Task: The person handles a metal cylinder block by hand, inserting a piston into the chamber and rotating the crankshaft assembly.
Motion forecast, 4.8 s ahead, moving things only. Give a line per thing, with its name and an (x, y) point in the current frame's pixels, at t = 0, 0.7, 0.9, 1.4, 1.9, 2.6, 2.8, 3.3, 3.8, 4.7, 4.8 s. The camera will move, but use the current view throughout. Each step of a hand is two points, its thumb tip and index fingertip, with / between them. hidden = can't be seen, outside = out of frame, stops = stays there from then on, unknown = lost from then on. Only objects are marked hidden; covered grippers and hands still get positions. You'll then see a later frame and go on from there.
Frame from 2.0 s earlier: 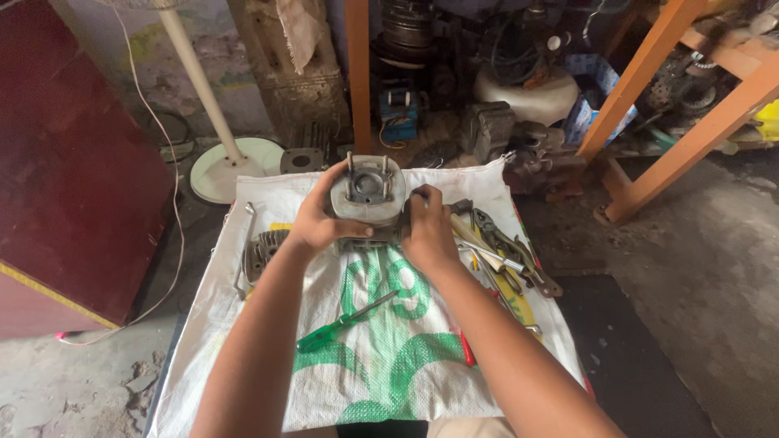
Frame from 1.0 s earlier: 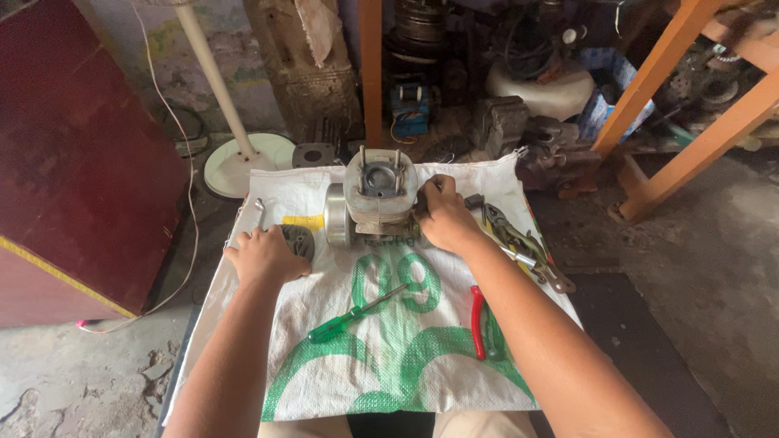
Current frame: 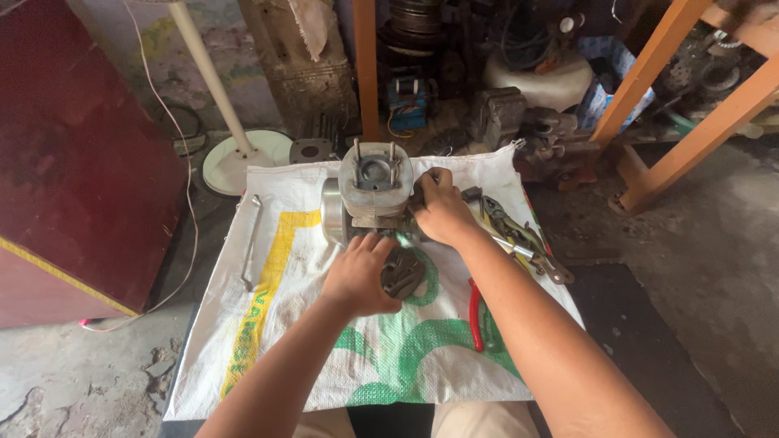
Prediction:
metal cylinder block with crankshaft assembly: (375, 189) (374, 190) (371, 192) (381, 207) stops
finned metal cylinder head: (396, 273) (402, 265) (398, 266) (402, 268) (402, 272) (414, 273) (415, 273) (409, 267) (408, 264) (410, 277) (410, 277)
left hand: (394, 306)/(391, 244) (396, 301)/(387, 244) (389, 296)/(380, 249) (394, 298)/(382, 246) (396, 292)/(376, 260) (401, 258)/(397, 247) (400, 257)/(394, 242) (398, 256)/(389, 236) (393, 279)/(381, 253) (411, 311)/(391, 245) (409, 312)/(391, 246)
right hand: (412, 208)/(419, 182) (409, 211)/(419, 184) (415, 205)/(423, 178) (437, 255)/(452, 251) (459, 241)/(457, 256) (451, 248)/(454, 248) (448, 249)/(452, 252) (452, 246)/(458, 246) (454, 259)/(456, 244) (438, 266)/(445, 251) (434, 272)/(435, 260)

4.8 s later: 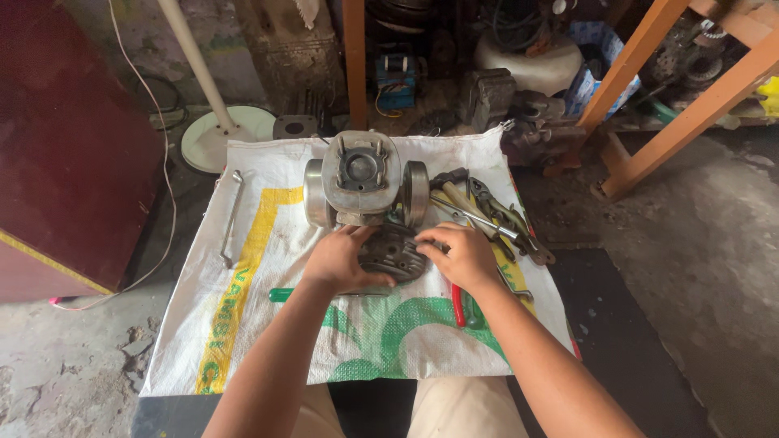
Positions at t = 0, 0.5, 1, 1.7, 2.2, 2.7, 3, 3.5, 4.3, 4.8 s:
finned metal cylinder head: (393, 253) (391, 254) (392, 255) (391, 253) (392, 253) (390, 253) (394, 255) (391, 257) (282, 228) (282, 227)
small flat metal blade: (424, 242) (417, 247) (419, 246) (422, 249) (422, 245) (419, 241) (422, 236) (438, 226) (428, 229) (425, 220)
left hand: (391, 289)/(375, 223) (390, 288)/(376, 230) (390, 289)/(376, 232) (391, 288)/(378, 233) (391, 288)/(379, 229) (372, 237)/(350, 243) (389, 256)/(371, 244) (393, 255)/(382, 238) (277, 228)/(288, 198) (286, 213)/(288, 195)
right hand: (418, 249)/(419, 237) (420, 256)/(412, 245) (426, 254)/(420, 246) (424, 255)/(423, 247) (423, 253)/(423, 243) (425, 249)/(429, 242) (426, 245)/(430, 238) (438, 231)/(439, 224) (428, 233)/(428, 225) (427, 222)/(428, 213)

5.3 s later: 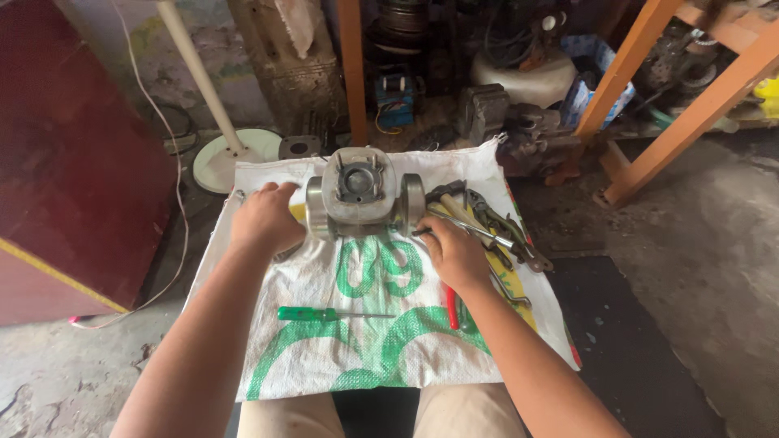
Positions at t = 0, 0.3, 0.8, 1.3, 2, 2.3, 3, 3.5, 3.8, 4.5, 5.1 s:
finned metal cylinder head: (278, 237) (258, 230) stops
small flat metal blade: (421, 231) (421, 232) (421, 231) (422, 233) (414, 243) (421, 192) (391, 169) (399, 165) (386, 156) (384, 151) (384, 146)
left hand: (293, 229)/(294, 188) (342, 243)/(343, 174) (388, 196)/(364, 132) (380, 168)/(363, 141) (382, 192)/(366, 144) (382, 194)/(370, 144) (382, 195)/(369, 144) (382, 197)/(369, 145) stops
right hand: (422, 235)/(423, 226) (423, 235)/(424, 225) (420, 236)/(424, 225) (421, 237)/(426, 230) (417, 251)/(422, 247) (423, 191)/(423, 186) (391, 184)/(388, 163) (383, 170)/(394, 155) (381, 160)/(384, 152) (378, 159)/(382, 151) (377, 149)/(385, 152)

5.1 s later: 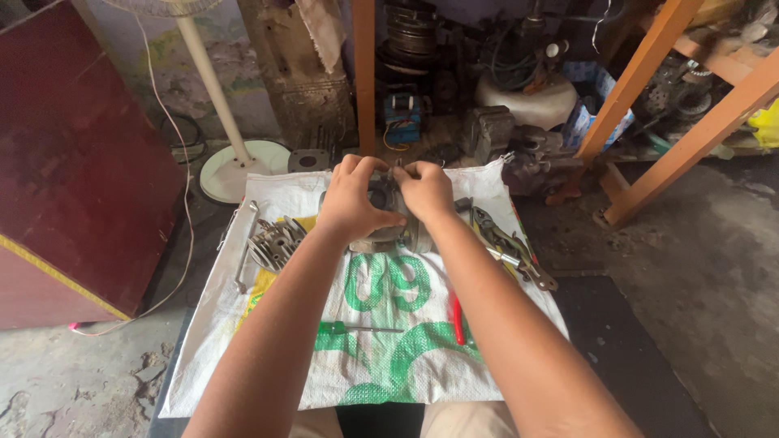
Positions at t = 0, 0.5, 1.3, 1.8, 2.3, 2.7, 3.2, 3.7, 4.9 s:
small flat metal blade: (400, 168) (404, 180) (406, 181) (404, 180) (403, 177) (401, 170) (434, 179) (453, 178) (411, 191)
right hand: (394, 170)/(401, 173) (398, 186)/(403, 177) (397, 187)/(404, 178) (398, 189)/(404, 179) (398, 182)/(408, 177) (398, 175)/(406, 177) (439, 182)/(431, 175) (457, 186)/(442, 165) (406, 195)/(405, 187)

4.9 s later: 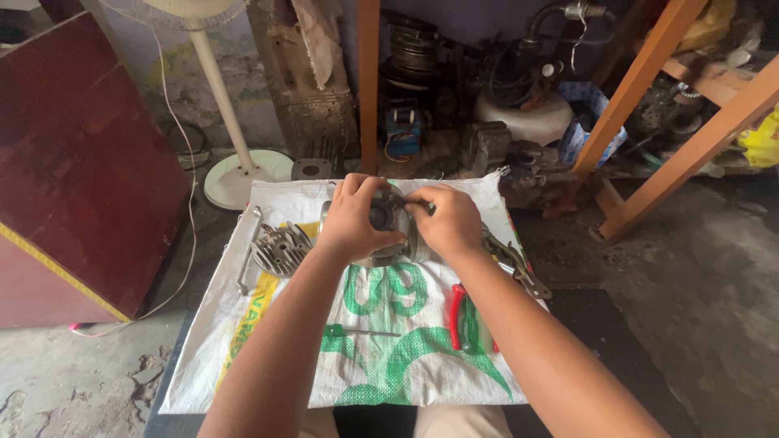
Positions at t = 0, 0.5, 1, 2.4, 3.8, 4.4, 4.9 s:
metal cylinder block with crankshaft assembly: (383, 225) (378, 241) (375, 239) (378, 230) (377, 218) stops
small flat metal blade: (414, 202) hidden hidden (395, 199) (391, 183) (386, 182) (393, 184)
left hand: (398, 241)/(386, 185) (393, 264)/(374, 182) (396, 260)/(370, 194) (395, 251)/(373, 185) (392, 236)/(368, 162) (394, 235)/(372, 165) (393, 230)/(365, 157)
right hand: (408, 206)/(408, 198) (403, 213)/(390, 208) (405, 223)/(398, 219) (396, 209)/(394, 198) (385, 192)/(388, 191) (382, 189)/(388, 190) (390, 188)/(385, 178)

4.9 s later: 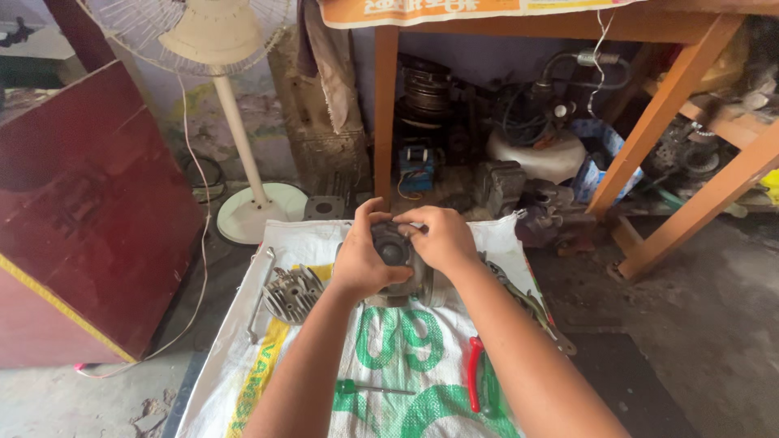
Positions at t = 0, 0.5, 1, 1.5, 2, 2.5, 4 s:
small flat metal blade: (407, 226) (415, 232) (404, 221) (425, 235) (419, 261) (418, 275) hidden
left hand: (407, 275)/(378, 200) (407, 275)/(381, 200) (406, 275)/(379, 196) (407, 275)/(382, 198) (407, 276)/(385, 203) (407, 277)/(387, 210) (406, 279)/(391, 223)
right hand: (404, 231)/(399, 220) (430, 239)/(418, 234) (415, 232)/(402, 227) (422, 243)/(416, 235) (422, 265)/(420, 256) (421, 280)/(421, 276) (421, 266)/(420, 261)

